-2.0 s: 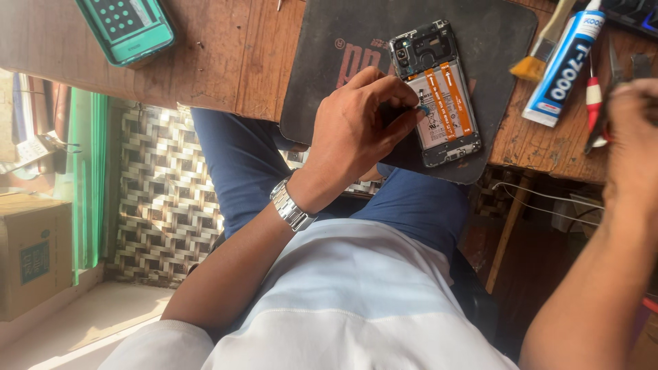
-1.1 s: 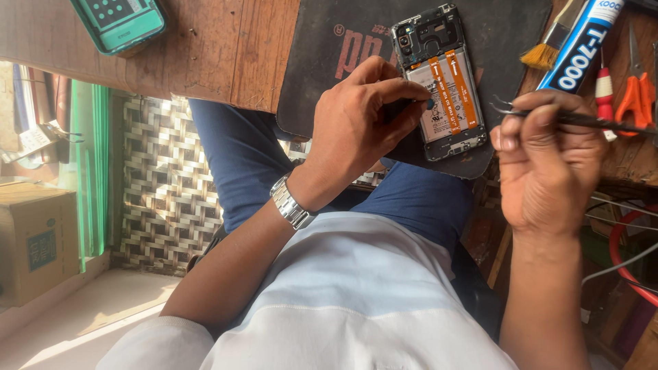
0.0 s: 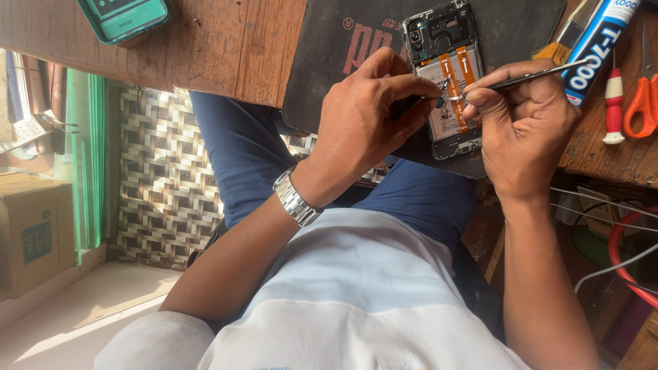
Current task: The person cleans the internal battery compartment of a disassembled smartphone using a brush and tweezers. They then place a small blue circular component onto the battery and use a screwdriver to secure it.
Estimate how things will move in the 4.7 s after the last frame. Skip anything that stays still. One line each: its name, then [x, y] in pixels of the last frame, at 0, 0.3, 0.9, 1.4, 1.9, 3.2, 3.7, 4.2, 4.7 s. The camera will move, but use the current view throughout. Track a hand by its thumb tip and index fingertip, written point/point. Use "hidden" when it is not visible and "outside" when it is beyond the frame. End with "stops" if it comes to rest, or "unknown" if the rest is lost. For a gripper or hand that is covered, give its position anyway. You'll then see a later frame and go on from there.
right hand: [470, 82]/[490, 79] [470, 85]/[490, 81] [469, 83]/[490, 80] [468, 82]/[489, 82] [465, 83]/[489, 82] [469, 83]/[491, 85] [466, 84]/[489, 85] [468, 88]/[484, 91] [465, 88]/[487, 86]

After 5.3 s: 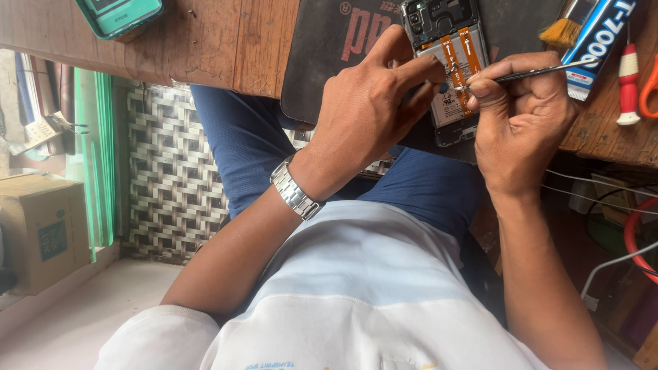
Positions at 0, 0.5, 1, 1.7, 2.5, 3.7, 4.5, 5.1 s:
black curved-tip metal tweezers: [527, 74] [544, 70] [529, 88] [524, 87] [518, 87] [521, 77] [515, 76] [520, 72]
left hand: [433, 89]/[437, 69] [430, 90]/[437, 74] [433, 97]/[431, 80] [433, 97]/[433, 83] [430, 103]/[431, 83] [432, 104]/[436, 85] [424, 132]/[442, 88] [431, 123]/[446, 86]
right hand: [471, 72]/[490, 77] [486, 73]/[510, 71] [476, 90]/[503, 79] [472, 82]/[496, 84] [469, 88]/[489, 84] [471, 72]/[496, 72] [465, 72]/[488, 75] [471, 68]/[495, 68]

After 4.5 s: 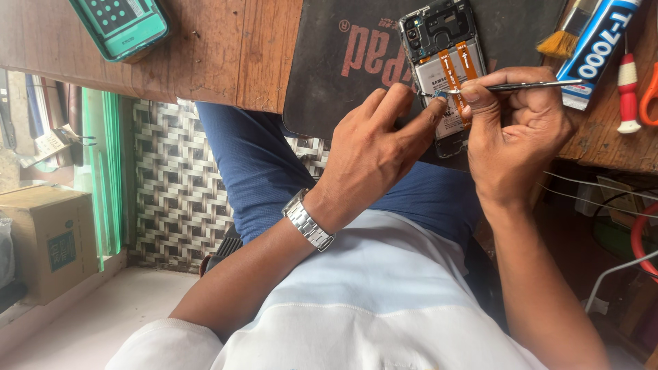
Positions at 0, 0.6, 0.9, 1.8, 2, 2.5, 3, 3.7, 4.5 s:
black curved-tip metal tweezers: [514, 86] [519, 83] [523, 85] [512, 68] [510, 69] [524, 66] [518, 72] stops
right hand: [465, 82]/[487, 85] [470, 79]/[494, 78] [471, 80]/[496, 83] [463, 73]/[476, 77] [460, 72]/[474, 78] [480, 63]/[502, 69] [470, 73]/[488, 77] stops

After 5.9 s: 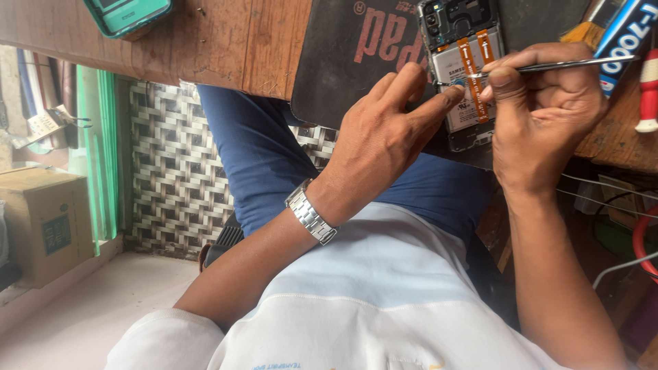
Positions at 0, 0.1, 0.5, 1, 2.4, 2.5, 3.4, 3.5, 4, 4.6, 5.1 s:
black curved-tip metal tweezers: [549, 66] [543, 69] [535, 67] [557, 56] [551, 160] [527, 171] [596, 109] [594, 107] [573, 101] [538, 106] [537, 104]
left hand: [439, 120]/[462, 84] [437, 121]/[460, 86] [438, 121]/[463, 85] [439, 119]/[462, 86] [445, 148]/[444, 127] [443, 152]/[437, 142] [454, 102]/[449, 77] [449, 97]/[447, 76] [437, 73]/[440, 50] [451, 88]/[430, 99] [452, 89]/[432, 98]
right hand: [490, 66]/[512, 69] [489, 69]/[513, 70] [482, 70]/[504, 71] [496, 57]/[520, 56] [491, 148]/[517, 133] [468, 163]/[493, 148] [548, 106]/[584, 101] [548, 106]/[582, 101] [511, 102]/[552, 94] [490, 100]/[517, 94] [489, 101]/[514, 93]

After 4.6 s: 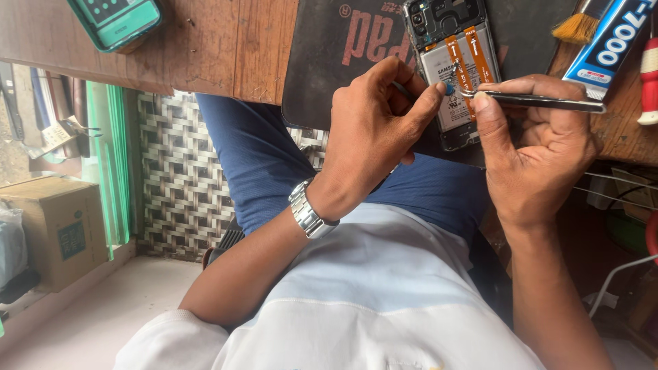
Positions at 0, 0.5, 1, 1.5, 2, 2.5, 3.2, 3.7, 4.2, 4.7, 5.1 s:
black curved-tip metal tweezers: [533, 101] [531, 100] [525, 101] [543, 86] [545, 91] [544, 90] [547, 88] [545, 92] [535, 90] [532, 95] [533, 99]
left hand: [442, 86]/[423, 98] [444, 88]/[425, 97] [444, 88]/[426, 97] [444, 87]/[427, 96] [443, 89]/[424, 97] [442, 89]/[426, 96] [444, 90]/[425, 95] [432, 95]/[426, 78] [462, 55]/[461, 43] [459, 65]/[451, 43] [460, 61]/[452, 45]
right hand: [484, 97]/[511, 89] [482, 97]/[507, 89] [479, 95]/[504, 92] [489, 84]/[512, 79] [488, 92]/[513, 85] [488, 92]/[520, 83] [489, 90]/[511, 82] [491, 91]/[515, 86] [489, 92]/[509, 87] [491, 101]/[508, 90] [488, 101]/[507, 96]

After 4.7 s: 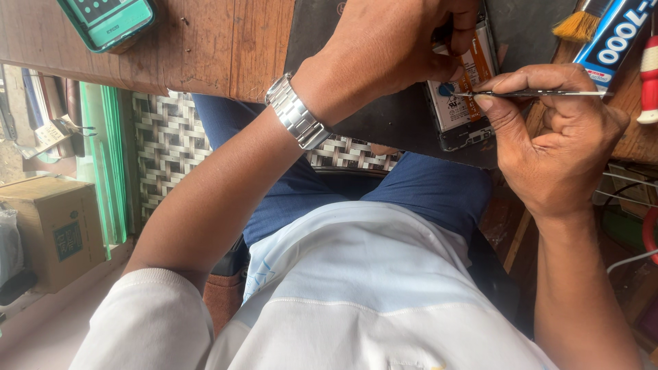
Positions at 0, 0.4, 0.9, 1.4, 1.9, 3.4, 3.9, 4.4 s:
black curved-tip metal tweezers: [532, 94] [533, 98] [531, 105] [533, 111] [532, 113] [541, 127] [550, 106] [540, 101]
left hand: [458, 63]/[450, 41] [459, 59]/[451, 42] [460, 60]/[449, 42] [459, 62]/[445, 43] [458, 62]/[445, 40] [458, 61]/[443, 42] [430, 12]/outside [344, 62]/[351, 39]
right hand: [490, 99]/[508, 89] [487, 100]/[507, 95] [484, 100]/[507, 100] [484, 107]/[499, 105] [485, 110]/[502, 108] [488, 116]/[512, 113] [501, 104]/[519, 98] [521, 98]/[529, 96]

